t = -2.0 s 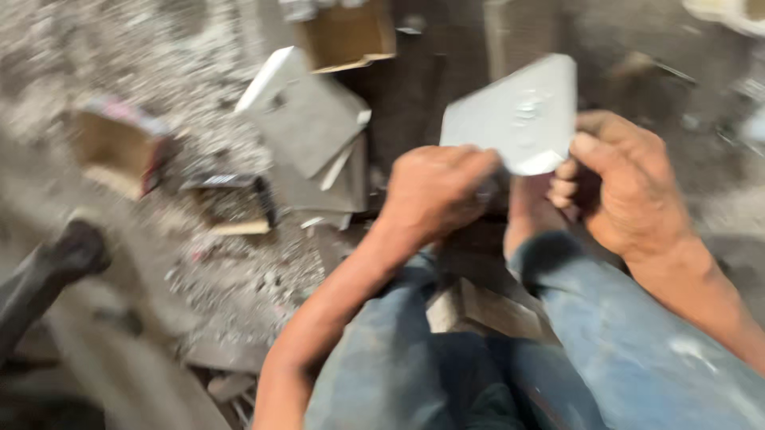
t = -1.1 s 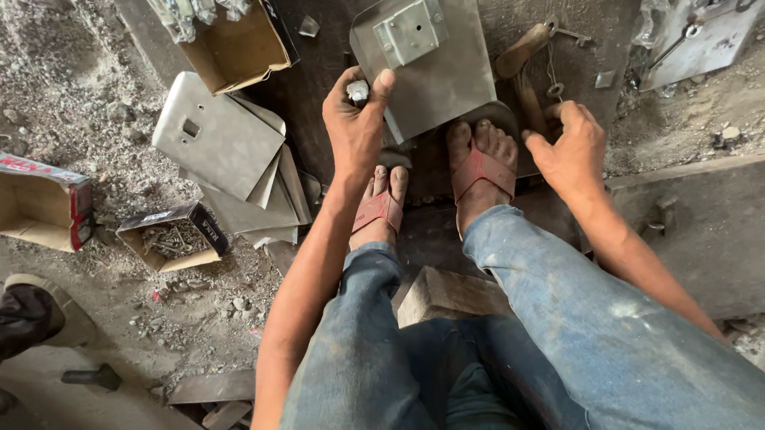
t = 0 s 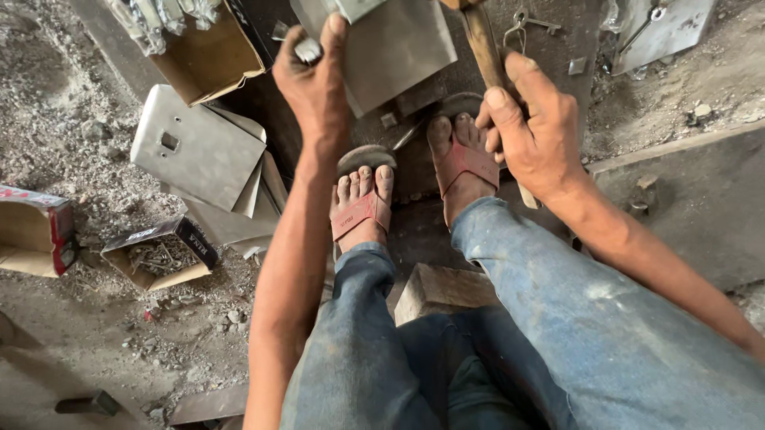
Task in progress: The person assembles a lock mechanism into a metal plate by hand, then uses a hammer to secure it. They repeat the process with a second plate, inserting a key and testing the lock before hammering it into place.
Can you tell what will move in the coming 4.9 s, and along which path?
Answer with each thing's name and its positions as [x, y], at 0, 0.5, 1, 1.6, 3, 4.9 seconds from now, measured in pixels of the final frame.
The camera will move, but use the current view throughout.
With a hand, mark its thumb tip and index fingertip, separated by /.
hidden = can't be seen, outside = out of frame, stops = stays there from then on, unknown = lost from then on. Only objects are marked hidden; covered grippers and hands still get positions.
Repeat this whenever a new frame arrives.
steel plate with fitted lock: [377, 36] [360, 74] [363, 79] [365, 77] [431, 53] hidden
wooden-handled hammer: [490, 66] [474, 67] [443, 60] [439, 58] [504, 81] hidden
left hand: [338, 23]/[330, 36] [327, 68]/[313, 87] [332, 65]/[309, 103] [331, 64]/[310, 97] [402, 62]/[369, 89] unknown
right hand: [491, 91]/[492, 62] [477, 97]/[482, 50] [449, 94]/[448, 45] [443, 91]/[438, 32] [501, 123]/[518, 71] [563, 17]/[569, 10]

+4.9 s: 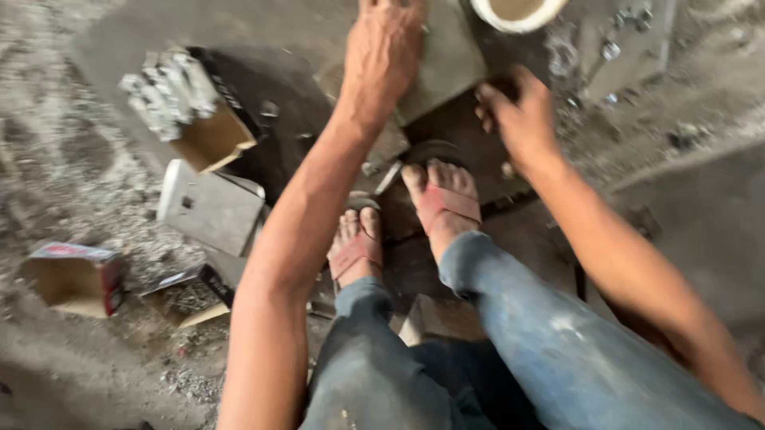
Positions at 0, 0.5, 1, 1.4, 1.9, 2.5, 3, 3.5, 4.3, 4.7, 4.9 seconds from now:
steel plate with fitted lock: hidden [242, 187] [256, 287] [222, 323] [166, 321] [121, 340] [101, 367] [132, 342] [165, 319] [161, 306] [158, 304]
keys on a string loop: hidden [458, 100] [410, 135] [373, 162] [200, 306] [200, 284] [260, 275] [283, 268] [271, 291] [218, 284] [241, 272]
right hand: [478, 84]/[483, 77] [461, 109]/[464, 96] [448, 132]/[445, 120] [389, 170]/[376, 165] [222, 304]/[222, 301] [235, 288]/[233, 286] [267, 267]/[262, 266] [281, 269]/[279, 257] [274, 272]/[281, 290] [234, 290]/[233, 279] [250, 272]/[266, 279]

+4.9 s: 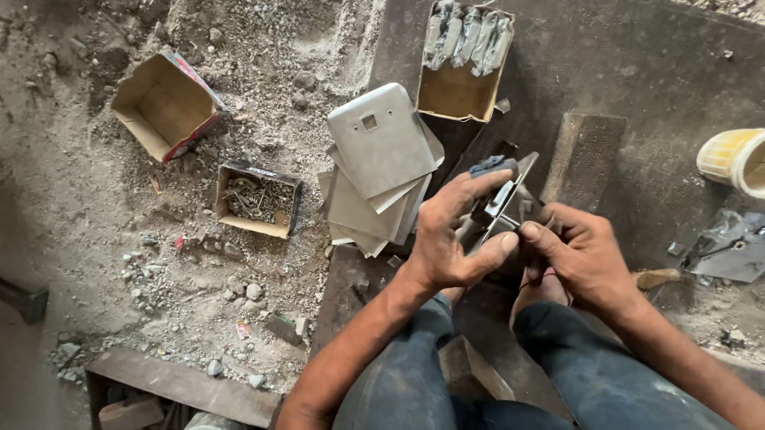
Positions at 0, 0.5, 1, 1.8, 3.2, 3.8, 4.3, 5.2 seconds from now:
steel plate with fitted lock: [504, 203] [498, 208] [498, 210] [504, 213] [751, 272] [740, 277] stops
keys on a string loop: [520, 222] [521, 227] [514, 225] [518, 231] outside [762, 270] stops
steel plate with square hole: [380, 140] [380, 140] [380, 140] [380, 140] [380, 140] [380, 140] [396, 144] [507, 225]
left hand: [509, 239]/[501, 176] [502, 245]/[493, 178] [501, 249]/[496, 187] [503, 255]/[502, 193] [533, 204]/[527, 192] [464, 182]/[460, 168] [443, 111]/[436, 76] [536, 205]/[516, 167]
right hand: [530, 228]/[526, 242] [523, 231]/[517, 230] [525, 235]/[517, 239] [523, 240]/[515, 237] outside [763, 286]/outside [653, 235]/[660, 227] [568, 274]/[579, 205]

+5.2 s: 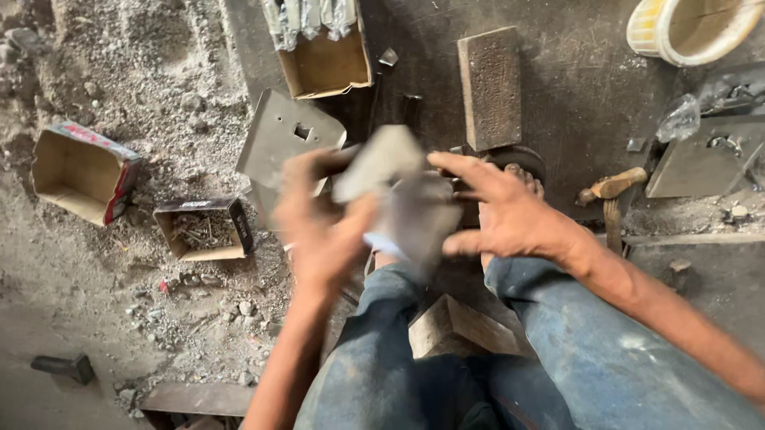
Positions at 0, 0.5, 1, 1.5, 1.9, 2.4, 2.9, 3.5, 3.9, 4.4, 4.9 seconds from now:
steel plate with square hole: [400, 197] [496, 139] [496, 138] [503, 131] stops
small metal lock body: hidden hidden [329, 7] [444, 180] [450, 172] [521, 203] [495, 189] [486, 188] [485, 186] [477, 175] [473, 171]
clear plastic wrapper: hidden hidden [322, 9] [435, 179] [439, 173] [486, 207] [408, 151] [429, 150] stops
keys on a string loop: hidden hidden hidden hidden hidden hidden [494, 210] [484, 220] [485, 213] [476, 210] [475, 199]
left hand: [372, 188]/[341, 154] [365, 45]/[357, 21] [345, 30]/[339, 31] [403, 163]/[406, 165] [434, 178]/[432, 168] [484, 239]/[473, 232] [449, 209]/[448, 164] [472, 209]/[477, 185] [488, 223]/[494, 193] [466, 199]/[464, 189] [437, 191]/[435, 190]
right hand: [453, 238]/[444, 162] [524, 143]/[531, 124] [539, 152]/[552, 140] [471, 199]/[459, 148] [482, 170]/[461, 167] [518, 153]/[465, 167] [505, 173]/[463, 150] [500, 193]/[462, 155] [496, 176]/[459, 159] [499, 160]/[458, 157] [476, 186]/[458, 152]

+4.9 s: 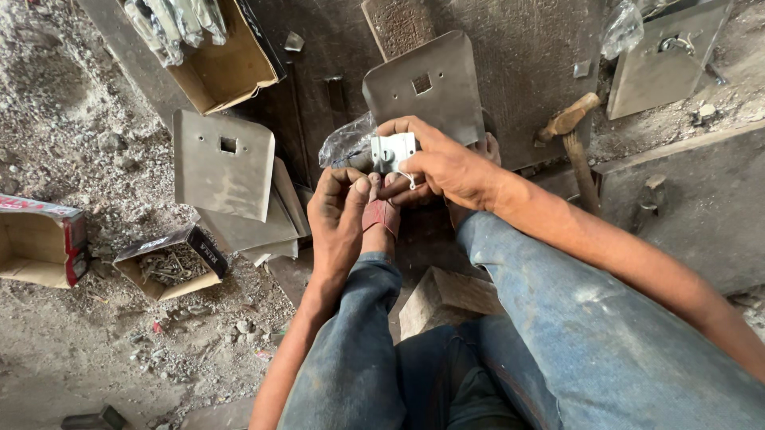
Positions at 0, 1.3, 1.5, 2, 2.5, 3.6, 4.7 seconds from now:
small metal lock body: [393, 153] [372, 162] [371, 173] [367, 172] [370, 192] [325, 154] [325, 154]
keys on a string loop: [406, 180] hidden hidden [375, 190] [387, 195] [409, 168] [451, 117]
left hand: [365, 182]/[365, 181] [371, 200]/[370, 187] [365, 192]/[360, 182] [364, 187]/[358, 181] [377, 205]/[357, 168] [414, 191]/[416, 173] [346, 157]/[346, 152]
right hand: [402, 167]/[378, 133] [391, 173]/[361, 146] [385, 183]/[362, 154] [379, 187]/[378, 192] [385, 189]/[385, 197] [424, 162]/[415, 171] [550, 64]/[532, 80]

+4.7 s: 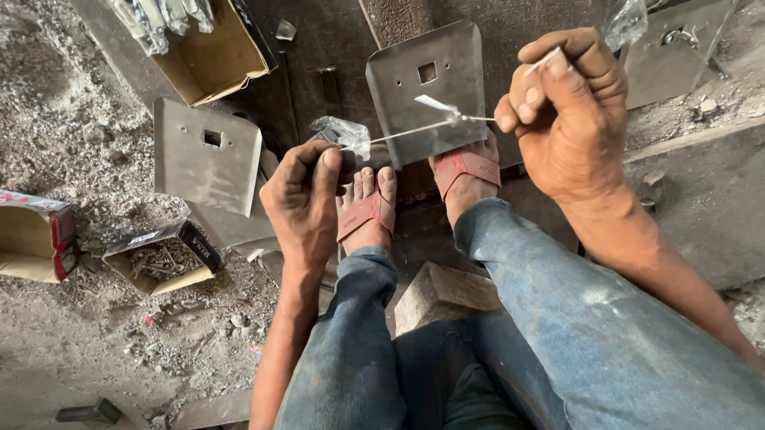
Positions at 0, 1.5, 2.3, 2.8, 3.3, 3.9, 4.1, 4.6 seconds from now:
keys on a string loop: [447, 113] [400, 153] [407, 170] [419, 177] [417, 185] [406, 164] [418, 159] [409, 151]
left hand: [337, 154]/[338, 149] [410, 175]/[396, 165] [392, 166]/[385, 149] [414, 196]/[415, 157] [411, 200]/[407, 179] [392, 160]/[380, 155] [404, 164]/[394, 159] [415, 176]/[407, 165]
right hand: [552, 59]/[533, 75] [422, 170]/[404, 167] [430, 173]/[420, 183] [430, 187]/[424, 198] [428, 189]/[422, 203] [444, 170]/[425, 171] [447, 168]/[430, 165] [426, 164]/[413, 152]

